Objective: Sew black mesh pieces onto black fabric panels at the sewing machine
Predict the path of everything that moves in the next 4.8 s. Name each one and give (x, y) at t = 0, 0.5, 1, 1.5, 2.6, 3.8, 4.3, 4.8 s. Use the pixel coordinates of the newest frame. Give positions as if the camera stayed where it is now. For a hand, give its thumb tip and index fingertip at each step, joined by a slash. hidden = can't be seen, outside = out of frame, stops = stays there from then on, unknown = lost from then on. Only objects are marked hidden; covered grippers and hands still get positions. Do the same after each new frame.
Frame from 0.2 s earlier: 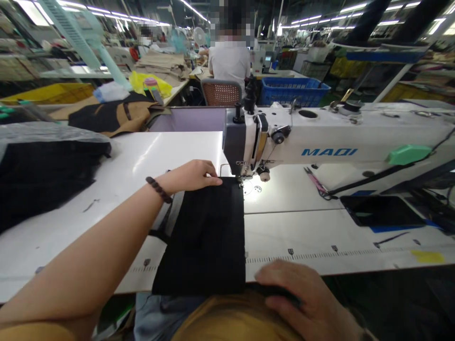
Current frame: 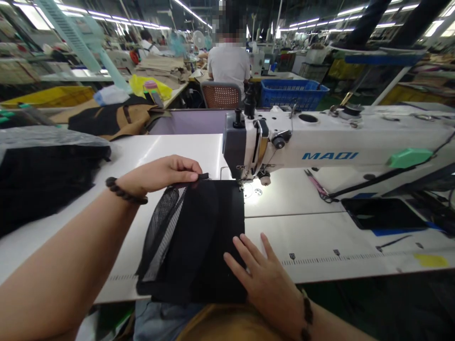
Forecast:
black fabric panel: (206, 251) (210, 253) (210, 256) (210, 256) (211, 256) (210, 252) (211, 249) (211, 241)
black mesh piece: (187, 223) (218, 227) (218, 227) (216, 227) (218, 225) (213, 218) (216, 210) (211, 202)
right hand: (239, 272)/(224, 254) (244, 215)/(239, 210) (242, 216)/(234, 211) (240, 216)/(237, 214) (243, 214)/(232, 207) (234, 230)/(230, 230) (237, 219)/(228, 218) (242, 217)/(234, 216)

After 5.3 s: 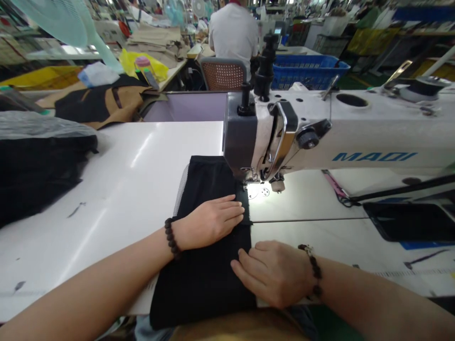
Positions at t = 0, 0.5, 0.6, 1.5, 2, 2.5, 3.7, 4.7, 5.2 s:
black fabric panel: (209, 260) (210, 259) (210, 256) (213, 261) (215, 259) (214, 247) (257, 239) (266, 223) (268, 214)
black mesh piece: (210, 188) (209, 186) (209, 181) (209, 184) (208, 183) (209, 170) (198, 221) (202, 185) (207, 204)
left hand: (238, 224)/(245, 219) (236, 225)/(244, 220) (237, 221)/(245, 215) (243, 218)/(246, 214) (241, 215)/(245, 211) (240, 198)/(243, 195) (251, 217)/(247, 218) unknown
right hand: (246, 281)/(234, 266) (244, 273)/(234, 263) (245, 265)/(234, 256) (252, 262)/(240, 252) (252, 253)/(239, 246) (251, 228)/(238, 221) (272, 188)/(274, 197) unknown

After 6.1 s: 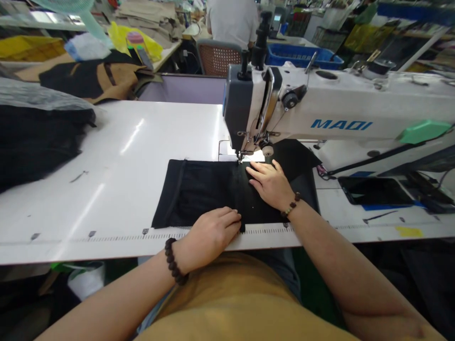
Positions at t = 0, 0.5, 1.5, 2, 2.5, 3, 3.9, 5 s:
black fabric panel: (242, 191) (241, 192) (241, 190) (239, 180) (239, 170) (224, 160) (199, 163) (207, 175)
black mesh piece: (205, 191) (204, 194) (206, 191) (205, 180) (206, 167) (204, 155) (193, 164) (215, 201)
left hand: (241, 230)/(242, 227) (242, 231)/(243, 229) (239, 221)/(244, 216) (239, 200)/(241, 200) (240, 185)/(241, 185) (235, 173)/(236, 175) (213, 181)/(201, 166) (246, 215)/(255, 211)
right hand: (251, 179)/(246, 171) (252, 182)/(242, 173) (254, 178)/(241, 176) (256, 179)/(241, 176) (254, 179)/(241, 175) (251, 175)/(239, 172) (253, 187)/(250, 186) (267, 229)/(255, 225)

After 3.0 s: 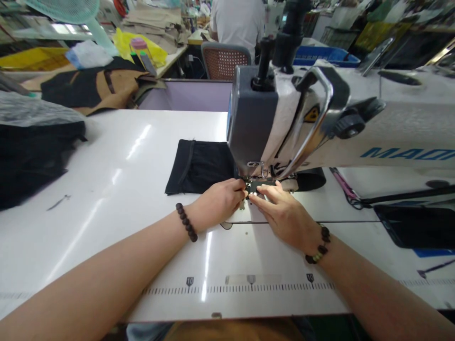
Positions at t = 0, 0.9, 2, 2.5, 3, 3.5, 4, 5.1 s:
black fabric panel: (229, 170) (203, 176) (208, 194) (212, 187) (211, 178) (209, 166) (207, 157) (206, 155)
black mesh piece: (208, 166) (196, 178) (219, 230) (212, 221) (211, 200) (208, 181) (204, 171) (204, 168)
left hand: (243, 199)/(244, 200) (215, 213)/(202, 189) (259, 265)/(271, 258) (248, 261)/(262, 251) (248, 233)/(257, 225) (246, 211)/(252, 207) (246, 195)/(249, 197) (240, 193)/(241, 200)
right hand: (264, 204)/(248, 198) (268, 224)/(263, 221) (293, 304)/(273, 287) (282, 296)/(256, 279) (266, 257)/(252, 257) (253, 228)/(247, 230) (253, 212)/(244, 210) (250, 222)/(242, 218)

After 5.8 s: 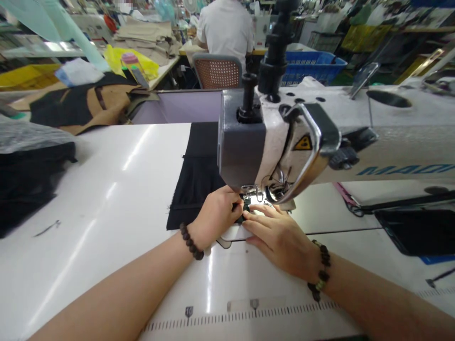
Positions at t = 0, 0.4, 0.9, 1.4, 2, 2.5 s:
black fabric panel: (199, 170) (198, 169) (196, 167) (192, 169) (193, 184) (136, 235)
black mesh piece: (198, 184) (196, 182) (196, 181) (194, 181) (190, 206) hidden
left hand: (238, 203)/(239, 209) (238, 203)/(239, 210) (238, 196)/(240, 201) (238, 196)/(241, 202) (212, 252)/(213, 222) unknown
right hand: (248, 235)/(243, 228) (250, 236)/(242, 229) (250, 231)/(241, 220) (246, 233)/(246, 224) (254, 221)/(257, 228) (200, 245)/(205, 252)

